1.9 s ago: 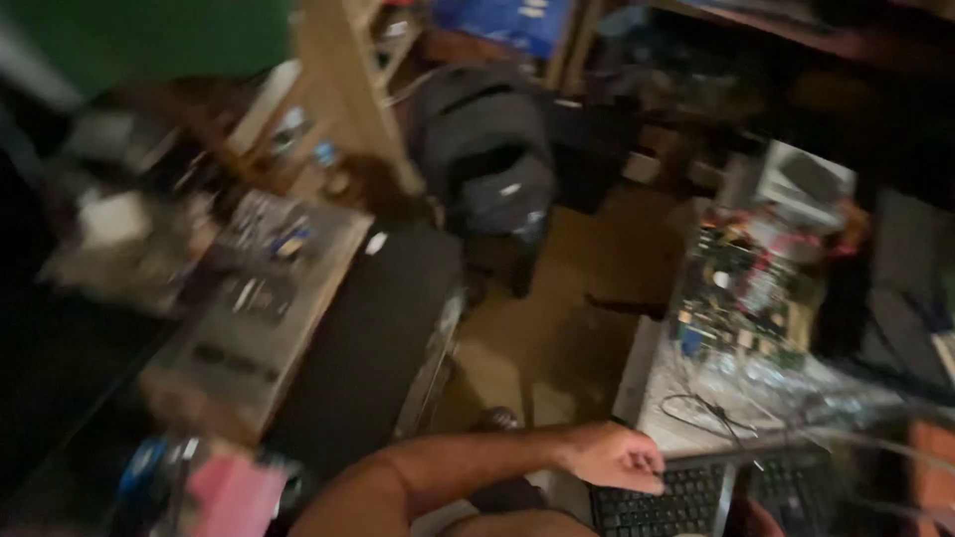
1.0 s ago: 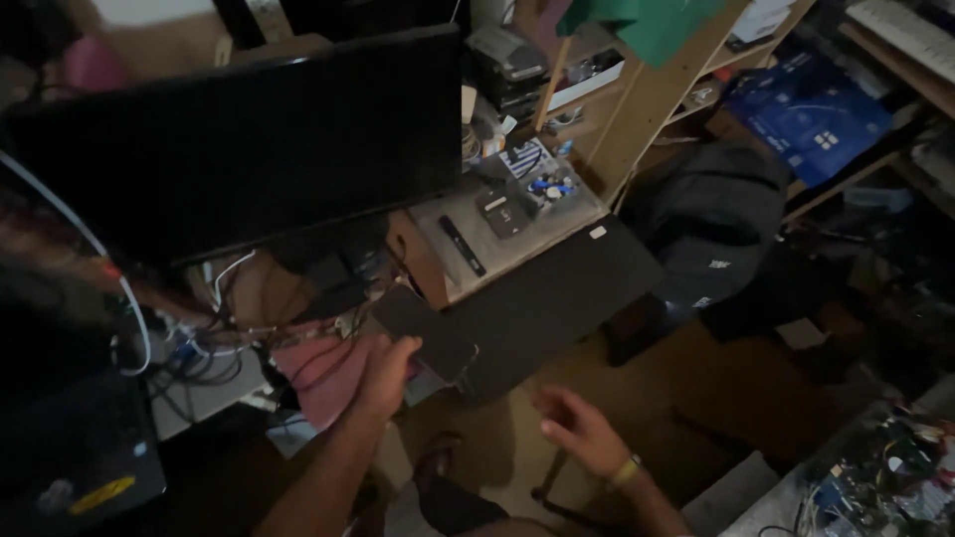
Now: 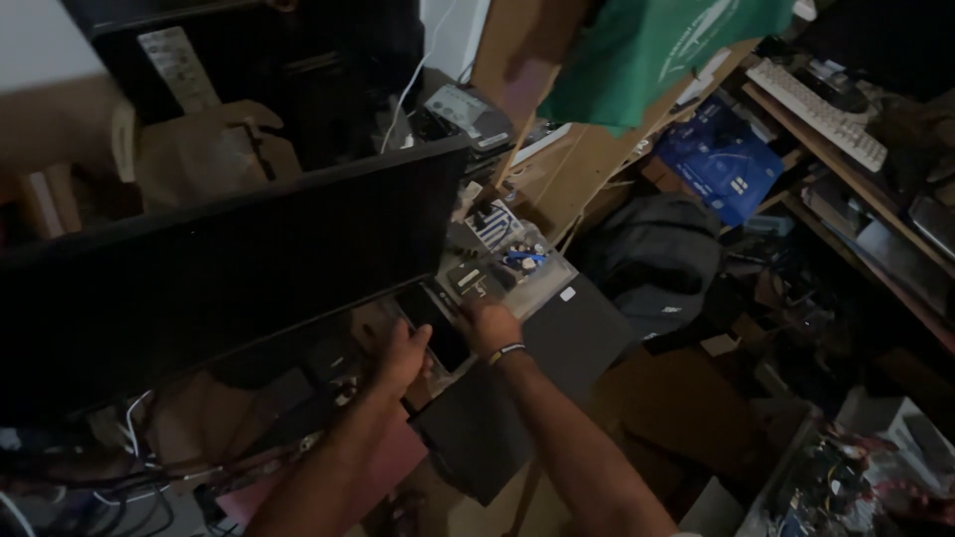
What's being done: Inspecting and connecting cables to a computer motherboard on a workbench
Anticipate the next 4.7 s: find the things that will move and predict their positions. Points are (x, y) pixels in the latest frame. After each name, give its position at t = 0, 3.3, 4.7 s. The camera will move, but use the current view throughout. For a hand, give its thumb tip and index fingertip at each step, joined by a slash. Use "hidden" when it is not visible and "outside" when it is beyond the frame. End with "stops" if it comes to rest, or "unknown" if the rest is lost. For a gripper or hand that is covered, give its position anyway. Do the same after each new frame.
left hand: (425, 326)/(414, 323) outside outside
right hand: (456, 320)/(466, 310) outside outside

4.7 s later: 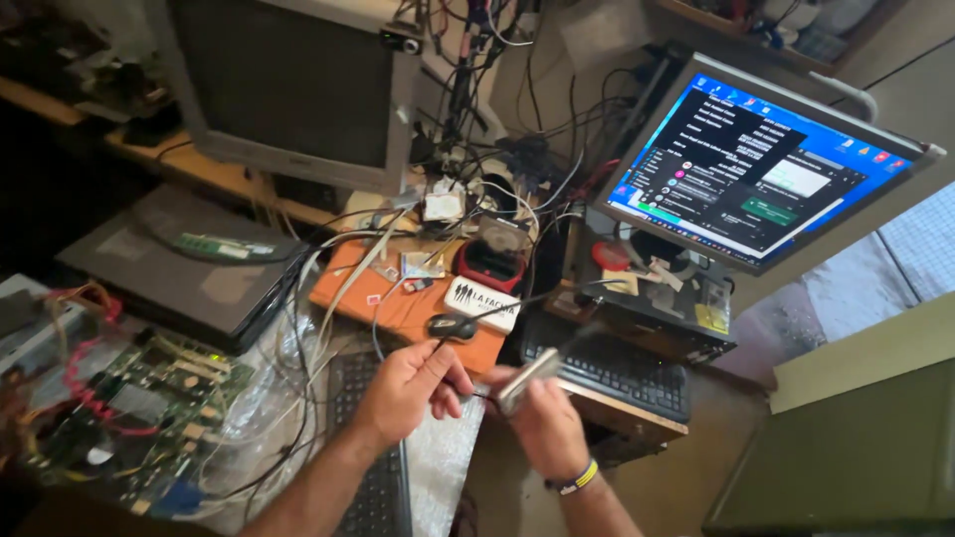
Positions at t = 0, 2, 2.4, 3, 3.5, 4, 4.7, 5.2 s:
small silver device with cable: (528, 380) (473, 178) (483, 176) (483, 176) (483, 176) hidden hidden hidden
black keyboard: (369, 455) (369, 455) (369, 455) (369, 455) (374, 479) (366, 486) (380, 528) (351, 507)
right hand: (533, 378)/(508, 370) (471, 180)/(478, 185) (494, 175)/(503, 177) (457, 363)/(449, 351) (351, 403)/(350, 372) (336, 377)/(354, 340) (403, 405)/(419, 379) (368, 397)/(378, 366)

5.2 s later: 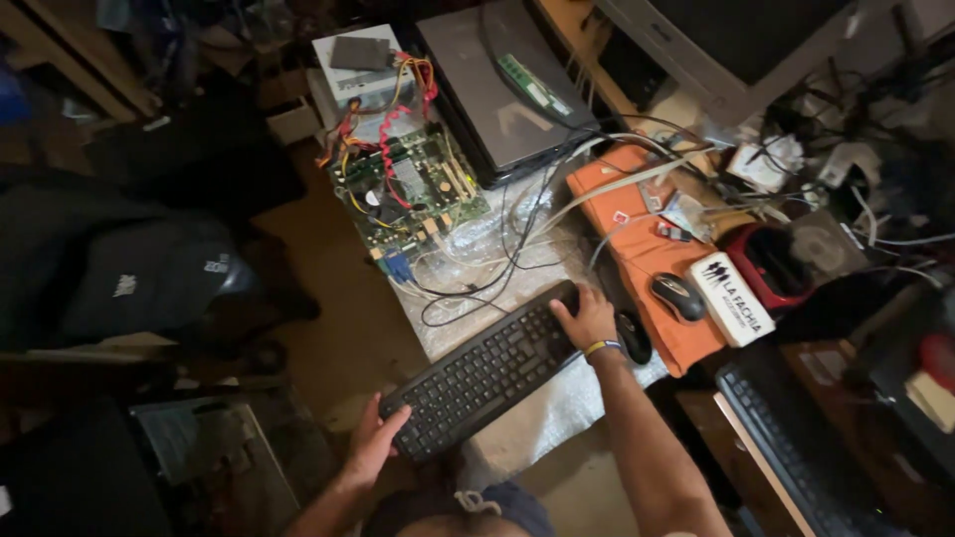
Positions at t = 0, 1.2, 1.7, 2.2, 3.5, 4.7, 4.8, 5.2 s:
black keyboard: (482, 371) (507, 351) stops
thin black USB cable: hidden (443, 242) (443, 226) (451, 237) (477, 259) (463, 267) stops
gray cable with green plug: hidden hidden hidden hidden (396, 278) (394, 275) (400, 283) (399, 312)
left hand: (404, 410)/(398, 402) (371, 260)/(376, 254) (429, 223)/(425, 223) (439, 232)/(432, 234) (436, 230)/(429, 231) (381, 251)/(376, 252) stops
right hand: (553, 303)/(576, 283) (466, 334)/(473, 319) (435, 245)/(448, 241) (440, 249)/(461, 252) (466, 258)/(483, 262) (387, 276)/(396, 277) (393, 286)/(400, 285) (395, 313)/(410, 300)

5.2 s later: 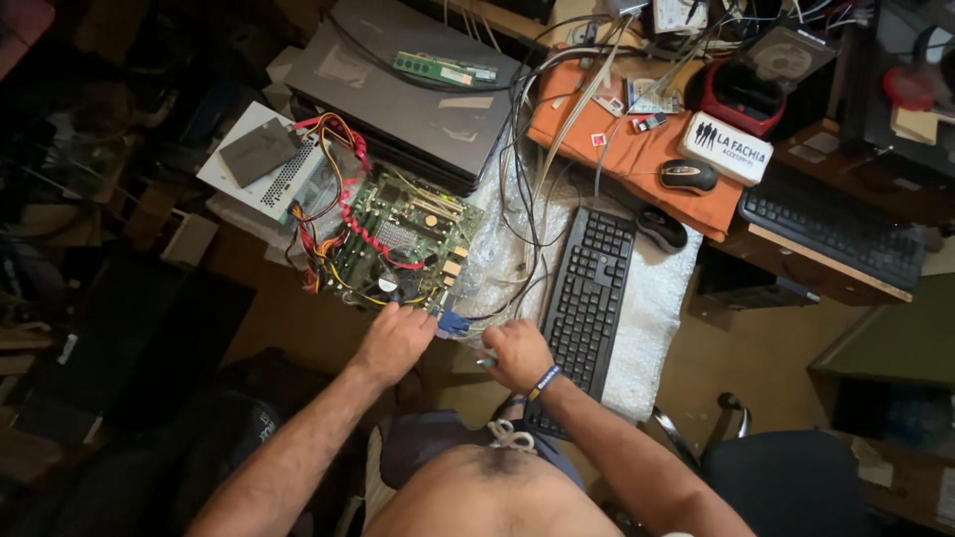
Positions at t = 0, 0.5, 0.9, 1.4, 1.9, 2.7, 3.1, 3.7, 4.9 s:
VGA cable with blue plug: (452, 322) (452, 322) (452, 322) (452, 322) (452, 322) (452, 322) (456, 320) (458, 320) (521, 255)
gray cable with green plug: (486, 361) hidden hidden hidden hidden hidden (564, 398) stops
gray cable with purple plug: (448, 337) (452, 337) (455, 335) (459, 336) (498, 348) (597, 348) (512, 395) stops
left hand: (429, 329)/(427, 332) (431, 328)/(430, 332) (434, 327)/(432, 332) (438, 327)/(434, 333) (436, 325)/(432, 332) (436, 346)/(432, 322) (432, 330)/(433, 325) (430, 327)/(432, 332) (376, 349)/(370, 331)
right hand: (484, 365)/(489, 346) (453, 341)/(460, 339) (461, 337)/(468, 336) (465, 336)/(470, 336) (500, 353)/(507, 351) (586, 312)/(612, 279) (450, 346)/(457, 305) (452, 335)/(462, 311) (512, 263)/(540, 229)

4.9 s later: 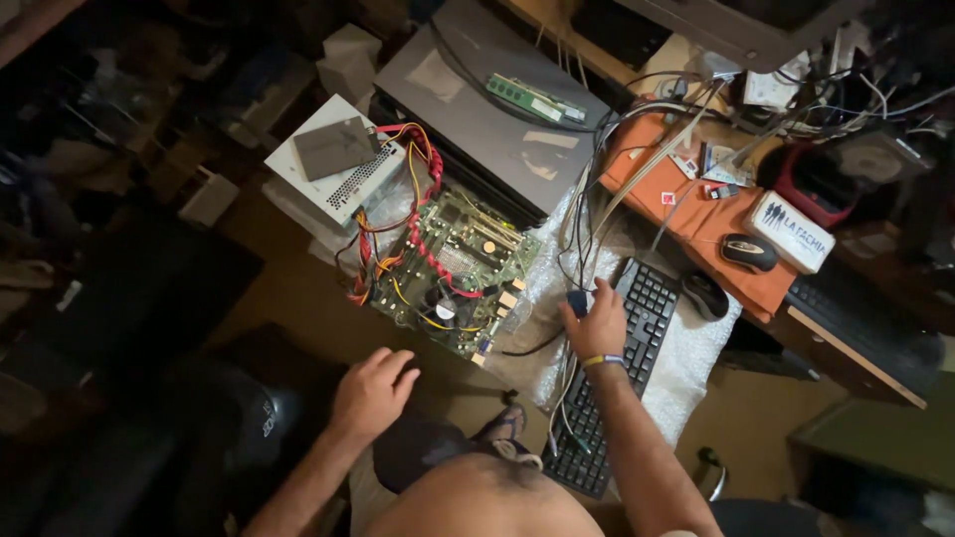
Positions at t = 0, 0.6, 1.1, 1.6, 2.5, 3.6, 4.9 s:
VGA cable with blue plug: (577, 303) hidden hidden hidden hidden (513, 314) hidden
yellow and black power cable: (421, 316) (421, 316) (440, 325) (441, 326) (439, 327) (415, 365) hidden
left hand: (417, 373)/(413, 353) (462, 373)/(463, 360) (475, 361)/(483, 342) (476, 358)/(486, 340) (476, 356)/(481, 342) (472, 375)/(476, 370) (382, 302)/(367, 290)
right hand: (562, 306)/(598, 278) (498, 324)/(493, 314) (494, 325)/(500, 316) (494, 325)/(493, 317) (492, 323)/(496, 324) (456, 385)/(459, 372) (384, 272)/(383, 261)

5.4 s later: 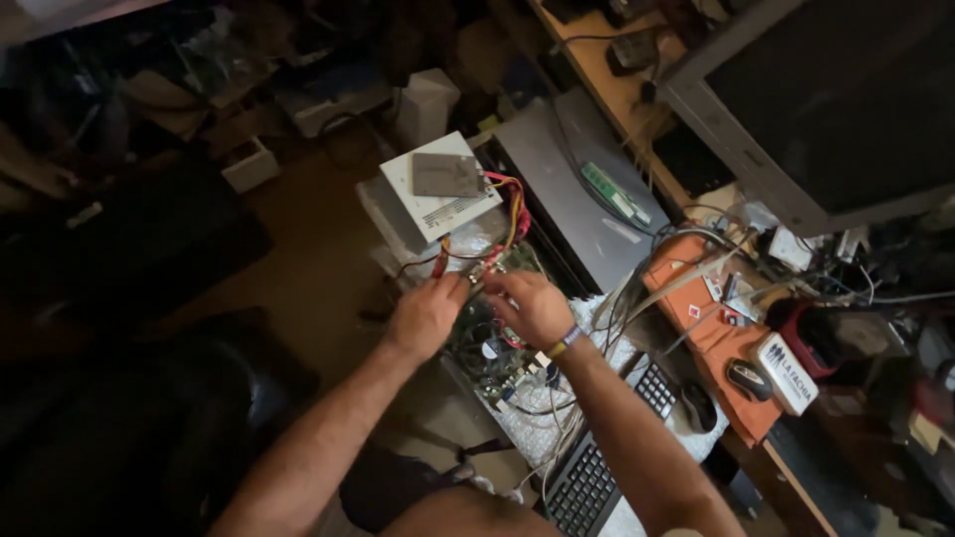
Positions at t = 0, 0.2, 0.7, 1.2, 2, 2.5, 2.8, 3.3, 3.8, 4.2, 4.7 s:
green motherboard: (500, 331) (500, 331) (496, 329) (490, 327) (488, 330) (491, 331) (489, 329) (490, 330) (480, 330) (489, 329) (489, 320)
multicolored power cable bundle: (440, 267) (439, 264) (436, 261) (439, 259) (442, 258) (435, 258) (437, 256) (427, 258) (431, 261) (426, 275) (410, 277)
left hand: (460, 297)/(464, 289) (453, 295)/(453, 293) (447, 289)/(444, 303) (448, 295)/(442, 306) (450, 290)/(445, 306) (448, 286)/(441, 300) (446, 292)/(440, 306) (436, 295)/(430, 303) (443, 293)/(437, 304) (388, 337)/(377, 329) (388, 353)/(404, 322)
right hand: (484, 300)/(485, 281) (508, 323)/(511, 312) (489, 285)/(503, 291) (474, 284)/(497, 282) (468, 284)/(492, 283) (471, 284)/(491, 282) (470, 283)/(490, 282) (468, 283)/(489, 281) (477, 270)/(486, 273) (488, 279)/(497, 282) (498, 279)/(508, 288)

